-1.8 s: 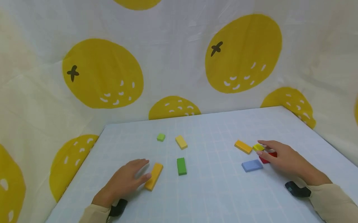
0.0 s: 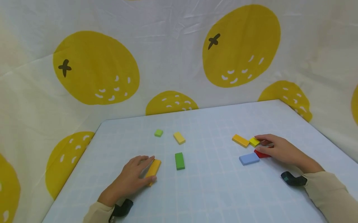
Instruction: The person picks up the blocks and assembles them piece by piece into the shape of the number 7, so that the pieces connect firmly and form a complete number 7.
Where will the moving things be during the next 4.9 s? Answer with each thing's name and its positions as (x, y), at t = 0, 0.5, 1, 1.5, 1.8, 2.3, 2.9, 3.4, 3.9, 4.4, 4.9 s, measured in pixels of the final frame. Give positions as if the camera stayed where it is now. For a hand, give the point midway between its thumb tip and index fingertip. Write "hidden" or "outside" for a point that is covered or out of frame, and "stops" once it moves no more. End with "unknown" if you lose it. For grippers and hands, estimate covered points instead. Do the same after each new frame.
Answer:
long orange-yellow block: (153, 172) (153, 172) (152, 171) (153, 171) (153, 170) (152, 168) (154, 167) (161, 168) (168, 163) (181, 158) (191, 158)
left hand: (155, 168) (155, 164) (157, 164) (157, 164) (158, 163) (157, 159) (159, 157) (164, 158) (170, 153) (183, 148) (193, 149)
right hand: (256, 145) (255, 144) (253, 143) (254, 144) (253, 144) (253, 144) (254, 143) (258, 143) (264, 149) (264, 152) (265, 153)

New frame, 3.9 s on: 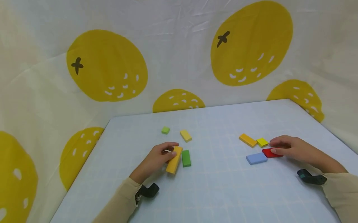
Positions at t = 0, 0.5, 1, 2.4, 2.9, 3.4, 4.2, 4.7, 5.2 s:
long orange-yellow block: (175, 160) (188, 156) (198, 156) (208, 168) (208, 170) (205, 170) (204, 166) stops
left hand: (177, 150) (189, 146) (200, 147) (211, 160) (211, 162) (208, 162) (206, 158) (205, 156) (204, 155)

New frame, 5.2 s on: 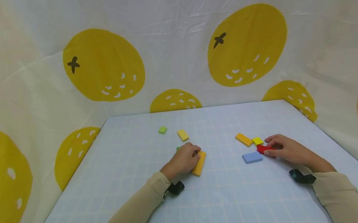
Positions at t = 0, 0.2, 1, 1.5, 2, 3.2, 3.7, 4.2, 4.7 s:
red rectangular block: (267, 150) (267, 150) (266, 149) (267, 149) (268, 149) (270, 145) (266, 142) (259, 141) (242, 139)
left hand: (200, 154) (201, 155) (201, 155) (185, 142) (179, 147) (179, 153) stops
right hand: (266, 151) (266, 151) (265, 150) (266, 152) (265, 150) (268, 143) (264, 138) (258, 134) (244, 134)

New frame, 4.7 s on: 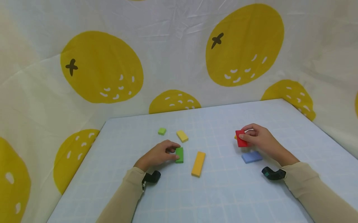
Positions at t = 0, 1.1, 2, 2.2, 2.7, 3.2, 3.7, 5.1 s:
red rectangular block: (242, 139) (229, 135) (216, 136) (213, 139) (211, 140) (205, 142) (205, 144) (204, 146)
right hand: (243, 134) (230, 131) (217, 132) (215, 134) (212, 137) (207, 138) (205, 140) (205, 143)

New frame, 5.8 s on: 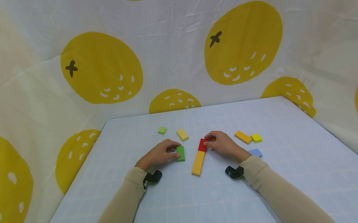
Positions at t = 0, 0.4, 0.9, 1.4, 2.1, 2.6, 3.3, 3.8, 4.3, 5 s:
right hand: (204, 143) (205, 143) (204, 143) (205, 144) (204, 144) (206, 143) (221, 141) (234, 139) (242, 137) (250, 140)

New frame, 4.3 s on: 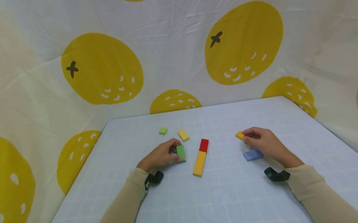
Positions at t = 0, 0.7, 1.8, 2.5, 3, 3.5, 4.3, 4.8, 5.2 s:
green rectangular block: (181, 154) (181, 153) (181, 151) (181, 148) (182, 146) (184, 144) (190, 134) (192, 131) (195, 128)
left hand: (182, 154) (182, 154) (181, 149) (182, 145) (181, 142) (185, 141) (190, 131) (192, 128) (196, 126)
right hand: (243, 137) (252, 141) (252, 146) (252, 150) (251, 152) (252, 154) stops

